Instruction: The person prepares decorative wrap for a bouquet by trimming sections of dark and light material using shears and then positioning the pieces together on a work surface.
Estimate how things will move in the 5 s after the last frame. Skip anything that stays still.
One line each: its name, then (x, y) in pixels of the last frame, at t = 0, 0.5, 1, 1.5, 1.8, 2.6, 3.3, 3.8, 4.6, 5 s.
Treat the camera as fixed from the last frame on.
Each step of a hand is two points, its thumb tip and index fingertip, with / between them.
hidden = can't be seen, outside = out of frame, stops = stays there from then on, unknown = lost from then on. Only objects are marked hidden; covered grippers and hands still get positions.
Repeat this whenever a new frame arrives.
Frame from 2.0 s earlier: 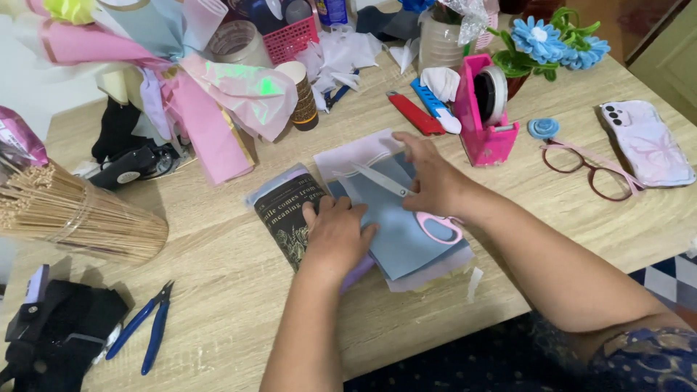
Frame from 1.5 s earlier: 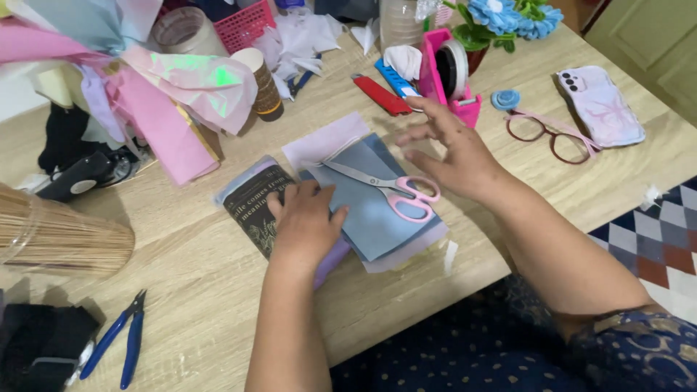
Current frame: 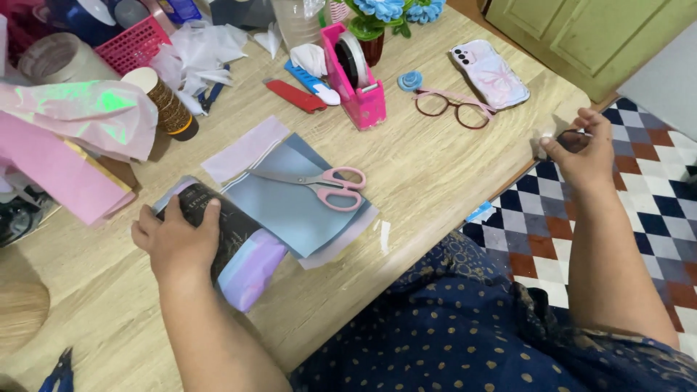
folded bundle of blue, purple and printed black wrapping sheets: (220, 240) (220, 240) (217, 240) (207, 243) (195, 241) (194, 224) (209, 213) (217, 209) (219, 176) (245, 150)
left hand: (212, 201)/(174, 198) (214, 201)/(171, 199) (222, 199)/(167, 198) (208, 211)/(153, 200) (185, 208)/(132, 194) (190, 197)/(131, 167) (207, 192)/(149, 157) (218, 191)/(163, 151) (229, 184)/(102, 168) (253, 173)/(191, 153)
right hand: (542, 141)/(579, 112) (550, 137)/(549, 138) (554, 146)/(557, 123) (424, 238)/(421, 183) (400, 308)/(375, 250) (385, 253)/(380, 213) (386, 253)/(384, 220) (386, 253)/(381, 221) (272, 200)/(235, 99) (295, 175)/(274, 82)

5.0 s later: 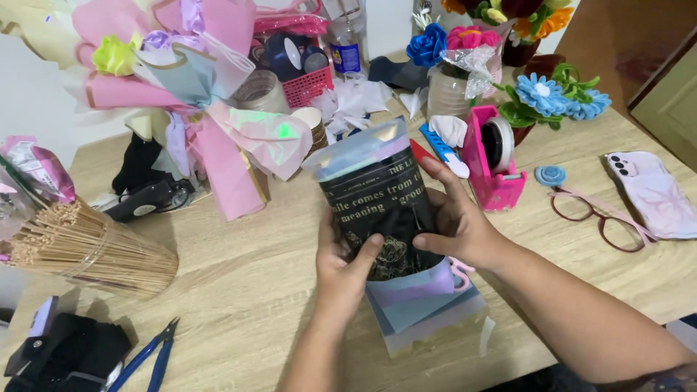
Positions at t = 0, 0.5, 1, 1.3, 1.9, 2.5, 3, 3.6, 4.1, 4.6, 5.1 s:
folded bundle of blue, purple and printed black wrapping sheets: (379, 211) (363, 207) (368, 214) (362, 214) (364, 217) (364, 219) (367, 216) (369, 217) (372, 224) stops
left hand: (383, 237)/(332, 199) (359, 230)/(318, 199) (386, 246)/(325, 201) (391, 251)/(317, 210) (391, 254)/(319, 214) (400, 261)/(322, 241) (399, 261)/(323, 236) (397, 254)/(323, 212) (391, 254)/(329, 201) (383, 258)/(321, 213) (394, 260)/(333, 207)
right hand: (415, 246)/(425, 160) (420, 240)/(426, 170) (419, 236)/(420, 212) (414, 238)/(416, 218) (418, 227)/(418, 222) (411, 232)/(409, 220) (419, 223)/(423, 222) (431, 215)/(435, 215) (443, 202)/(447, 201) (464, 242)/(436, 212) (428, 224)/(433, 222)

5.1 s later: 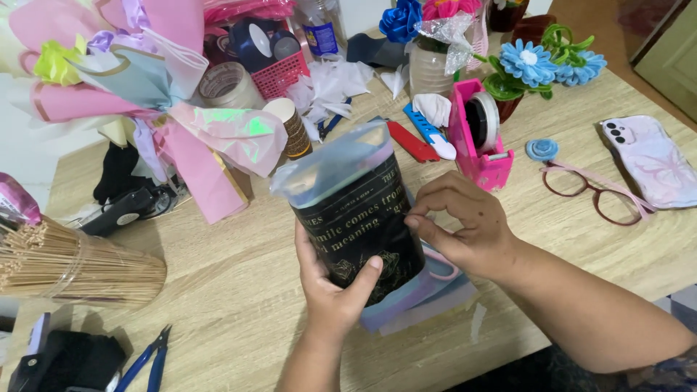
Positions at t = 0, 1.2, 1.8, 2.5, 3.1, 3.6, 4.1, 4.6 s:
folded bundle of blue, purple and printed black wrapping sheets: (355, 225) (357, 227) (354, 231) (361, 230) (373, 250) (371, 255) (366, 237) (373, 239)
left hand: (375, 259)/(308, 207) (369, 260)/(310, 203) (362, 263)/(313, 204) (370, 257)/(323, 203) (355, 268)/(347, 215) (350, 271)/(348, 221) (368, 264)/(327, 204) (373, 254)/(344, 211)
right hand: (408, 218)/(414, 216) (428, 210)/(426, 205) (433, 212)/(426, 199) (407, 272)/(408, 188) (436, 222)/(424, 188) (435, 228)/(417, 199) (432, 235)/(422, 187) (419, 219)/(424, 223)

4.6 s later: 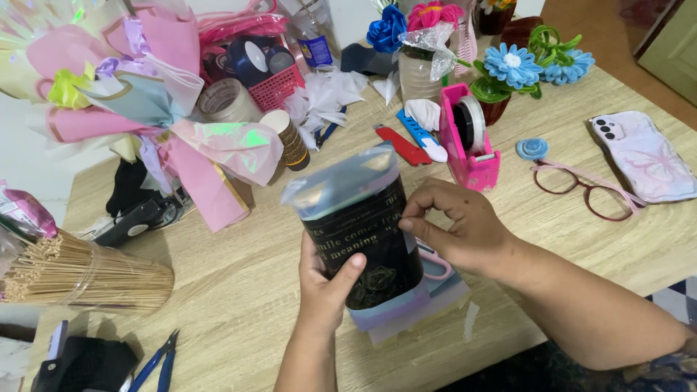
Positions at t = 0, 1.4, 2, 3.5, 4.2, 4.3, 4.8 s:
folded bundle of blue, purple and printed black wrapping sheets: (360, 240) (361, 242) (364, 246) (385, 241) (368, 246) (367, 245) (359, 253)
left hand: (361, 254)/(334, 214) (345, 250)/(335, 219) (356, 257)/(340, 219) (385, 261)/(357, 221) (361, 263)/(333, 235) (373, 267)/(369, 242) (351, 276)/(387, 294)
right hand: (403, 220)/(408, 223) (425, 199)/(425, 199) (449, 224)/(419, 165) (445, 193)/(445, 190) (418, 233)/(418, 224) (417, 237)/(416, 228) (419, 265)/(413, 248)

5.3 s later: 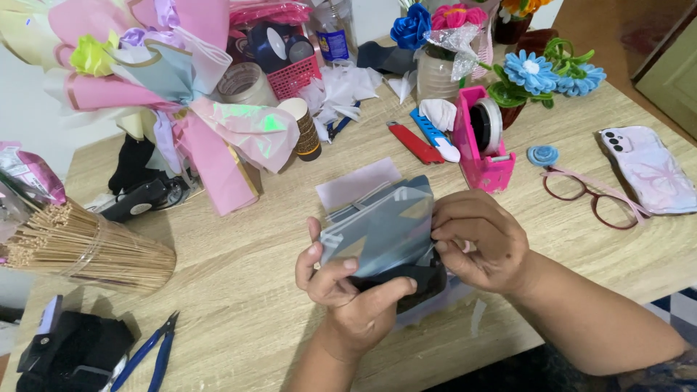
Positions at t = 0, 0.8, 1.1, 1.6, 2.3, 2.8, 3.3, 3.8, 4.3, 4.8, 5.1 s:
folded bundle of blue, purple and printed black wrapping sheets: (386, 245) (447, 248) (418, 252) (361, 231) (333, 225) (317, 227) (310, 231) (319, 240) (326, 250) (306, 248) (347, 254)
plain black wrapping sheet with a narrow tail: hidden hidden hidden (396, 214) (383, 187) (362, 186) (369, 186) (375, 195) (381, 211) (378, 198) (409, 189)
small black wrap piece with gold lettering: hidden (458, 217) (444, 240) (467, 196) (469, 168) (447, 190) hidden hidden hidden hidden hidden
left hand: (408, 273)/(414, 290) (386, 266)/(365, 212) (412, 250)/(341, 207) (351, 235)/(324, 202) (305, 231)/(285, 211) (294, 228)/(263, 204) (288, 226)/(254, 203) (300, 226)/(266, 199) (286, 219)/(283, 208) (253, 219)/(271, 206) (300, 216)/(313, 205)
right hand: (442, 244)/(439, 233) (481, 184)/(477, 182) (463, 213)/(456, 208) (512, 148)/(509, 147) (532, 121)/(533, 122) (505, 150)/(536, 86) (413, 230)/(375, 248) (405, 249)/(385, 263) (427, 264)/(420, 275) (452, 213)/(449, 208) (484, 189)/(484, 190)

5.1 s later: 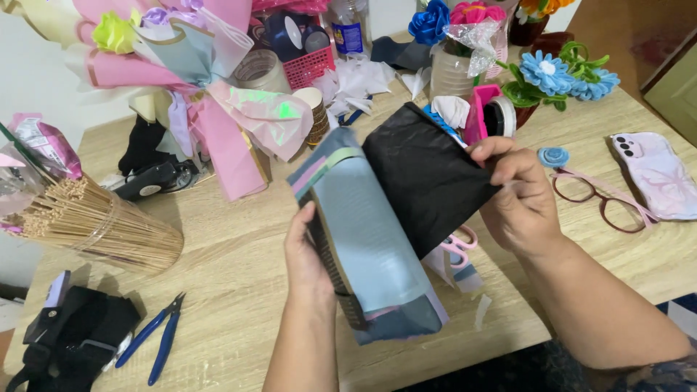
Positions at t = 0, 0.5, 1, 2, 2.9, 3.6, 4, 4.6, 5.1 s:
folded bundle of blue, purple and printed black wrapping sheets: (365, 237) (338, 239) (322, 247) stops
plain black wrapping sheet with a narrow tail: (425, 180) (511, 172) (493, 219) (435, 268) (441, 285) (470, 273) (427, 263) (403, 253) (403, 253)
small black wrap piece with gold lettering: hidden hidden hidden (407, 151) (407, 193) (476, 163) (553, 127) (483, 163) (450, 191)
left hand: (313, 202)/(326, 194) (307, 202)/(278, 181) (365, 215)/(368, 199) (393, 228)/(389, 208) (413, 237)/(403, 261) (417, 246)/(430, 226) (386, 230)/(401, 220) (375, 237)/(347, 194) (396, 224)/(365, 184)
right hand: (500, 183)/(499, 184) (608, 112)/(603, 112) (557, 141)/(546, 139) (445, 216)/(463, 158) (427, 206)/(423, 201) (503, 131)/(501, 130) (574, 97)/(571, 99) (493, 124)/(489, 130) (454, 151)/(446, 158)

